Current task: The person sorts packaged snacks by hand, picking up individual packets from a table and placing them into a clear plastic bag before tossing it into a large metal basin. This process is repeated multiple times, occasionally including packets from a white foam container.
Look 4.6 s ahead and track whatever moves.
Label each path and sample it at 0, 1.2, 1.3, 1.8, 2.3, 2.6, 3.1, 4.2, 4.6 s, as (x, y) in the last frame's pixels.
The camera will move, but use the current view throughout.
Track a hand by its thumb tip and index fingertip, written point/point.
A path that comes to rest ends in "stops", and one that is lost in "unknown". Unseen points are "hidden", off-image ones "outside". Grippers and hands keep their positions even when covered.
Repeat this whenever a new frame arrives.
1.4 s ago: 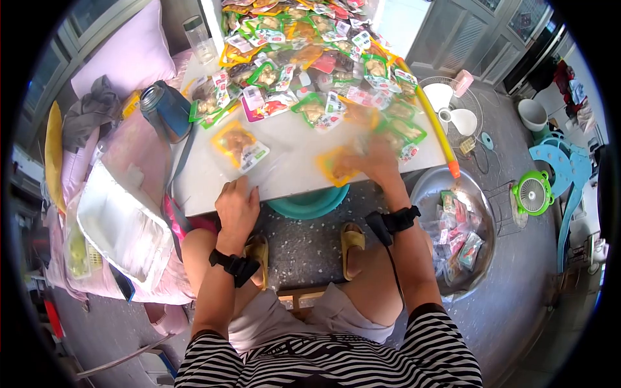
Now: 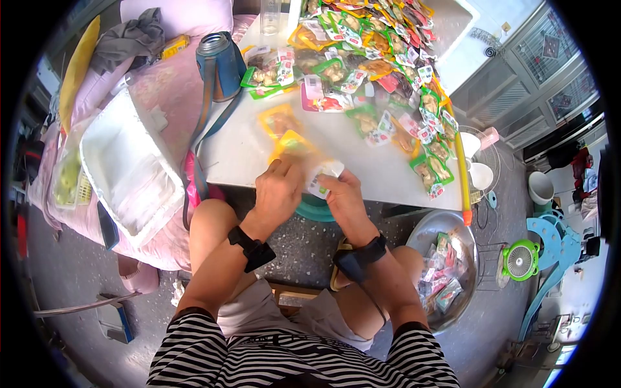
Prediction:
yellow snack packet: (303, 161) (277, 136) (277, 136) (277, 136) (277, 136) (277, 136) (277, 136) (261, 138) (258, 139)
yellow snack packet: (405, 141) (405, 141) (405, 141) (410, 142) (360, 162) (351, 154) (338, 192) (288, 129) (285, 130)
clear plastic bag with yellow packets: (289, 144) (282, 137) (286, 140) (289, 140) (289, 143) (285, 141) (281, 138) stops
left hand: (299, 176)/(301, 169) (282, 171)/(287, 167) (285, 175)/(288, 171) (292, 177)/(291, 176) (296, 178)/(296, 177) (296, 178)/(294, 179) (295, 171)/(294, 169) (291, 175)/(297, 161) (290, 177)/(297, 163)
right hand: (321, 174)/(320, 164) (332, 169)/(327, 176) (373, 154)/(374, 153) (401, 150)/(409, 131) (371, 177)/(387, 178) (356, 170)/(369, 166) (357, 184)/(355, 173) (305, 149)/(301, 149) (299, 159)/(293, 160)

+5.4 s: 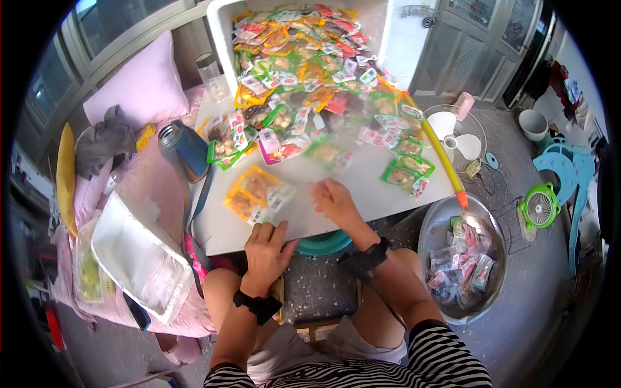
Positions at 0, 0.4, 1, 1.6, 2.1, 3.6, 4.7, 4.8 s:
yellow snack packet: (265, 187) (265, 187) (265, 187) (271, 190) (274, 190) (277, 193) (281, 194) (285, 193)
clear plastic bag with yellow packets: (262, 197) (269, 198) (265, 199) (268, 199) (273, 197) (273, 201) (285, 211) (290, 211)
left hand: (291, 241)/(286, 222) (292, 240)/(294, 221) (283, 237)/(288, 225) (274, 232)/(278, 224) (273, 231)/(275, 222) (275, 231)/(277, 227) (261, 220)/(257, 210) (251, 213)/(247, 203)
right hand: (308, 193)/(315, 196) (308, 192)/(307, 189) (307, 200)/(306, 197) (299, 215)/(299, 193) (291, 228)/(287, 221) (312, 210)/(312, 208) (298, 209)/(289, 209) (302, 210)/(292, 209)

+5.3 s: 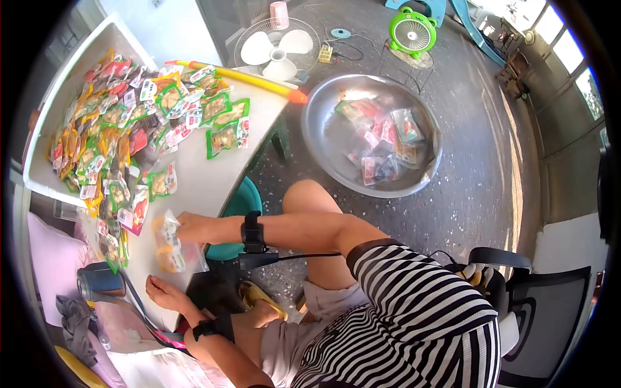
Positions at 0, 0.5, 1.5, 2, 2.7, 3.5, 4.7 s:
clear plastic bag with yellow packets: (175, 243) (177, 241) (176, 242) (176, 241) (178, 241) (180, 204) (337, 124)
right hand: (180, 238)/(174, 236) (184, 236)/(179, 238) (185, 245)/(186, 242) (183, 238)/(182, 237) (181, 237)/(182, 236) (177, 196)/(173, 206) (350, 163)/(352, 167)

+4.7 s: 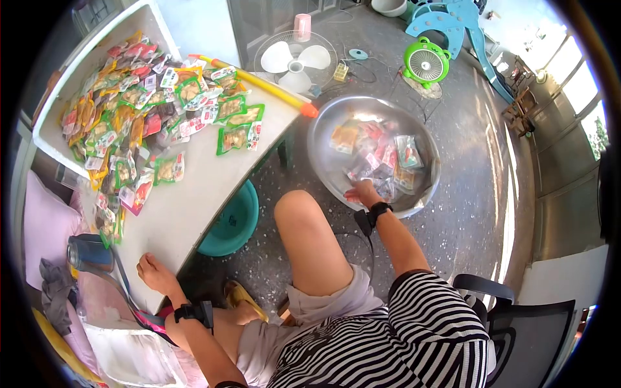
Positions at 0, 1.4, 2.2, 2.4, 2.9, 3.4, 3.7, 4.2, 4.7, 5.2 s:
clear plastic bag: hidden hidden hidden hidden hidden hidden hidden hidden (140, 361) (113, 339)
left hand: (149, 255)/(147, 255) (150, 257)/(147, 256) (149, 256)/(147, 257) (149, 256)/(148, 257) (151, 256)/(148, 257) (152, 258)/(149, 259) (152, 257)/(148, 259) (119, 351)/(115, 349) (131, 365)/(132, 364) (120, 341)/(119, 340)
right hand: (350, 180)/(350, 185) (276, 208)/(281, 202) (271, 212)/(276, 203) (271, 212)/(277, 202) (272, 210)/(274, 200) (269, 208)/(273, 200) (274, 197)/(281, 194) (271, 200)/(278, 198) stops

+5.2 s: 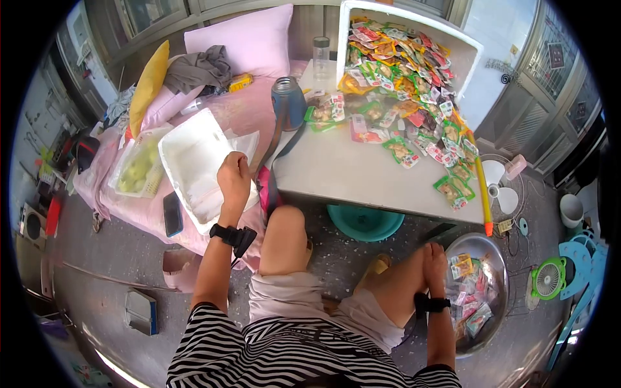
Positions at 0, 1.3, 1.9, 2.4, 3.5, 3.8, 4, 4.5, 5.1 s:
clear plastic bag: (241, 150) (327, 163) (328, 163) (325, 162) (350, 147) (355, 154) (357, 151) (356, 155) (347, 156)
left hand: (243, 159)/(243, 158) (336, 185)/(337, 180) (337, 186)/(337, 181) (336, 185)/(335, 180) (345, 169)/(346, 169) (357, 177)/(358, 175) (359, 177)/(362, 173) (352, 177)/(359, 171) (351, 184)/(354, 180)
right hand: (428, 246)/(428, 246) (429, 246)/(429, 245) (432, 246)/(430, 246) (432, 247)/(430, 247) (368, 166)/(373, 149) (366, 181)/(371, 168) (370, 173)/(375, 165) (370, 177)/(375, 164) (412, 160)/(419, 160)

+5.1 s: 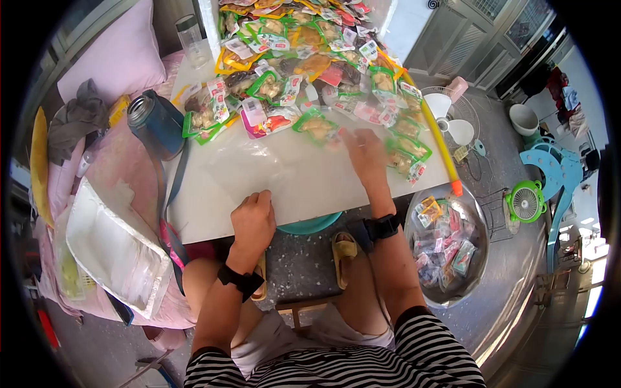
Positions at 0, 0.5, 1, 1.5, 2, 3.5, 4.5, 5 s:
clear plastic bag: (247, 170) (244, 172) (244, 177) (242, 183) (234, 180) (232, 173) (262, 172) (256, 171)
green snack packet: (319, 129) (317, 148) (306, 200) (262, 189) (244, 176) (230, 161) (249, 157) (249, 157)
green snack packet: (405, 164) (405, 164) (405, 164) (405, 164) (405, 164) (405, 164) (405, 164) (352, 168)
left hand: (266, 205)/(268, 200) (269, 200)/(268, 196) (271, 201)/(271, 197) (274, 204)/(273, 188) (267, 201)/(266, 187) (248, 218)/(247, 190) (255, 204)/(260, 182) (269, 210)/(273, 192)
right hand: (340, 139)/(349, 134) (345, 146)/(341, 148) (326, 187)/(323, 191) (288, 199)/(285, 203) (274, 195)/(268, 195) (254, 191)/(241, 185) (316, 182)/(318, 168) (354, 184)/(361, 160)

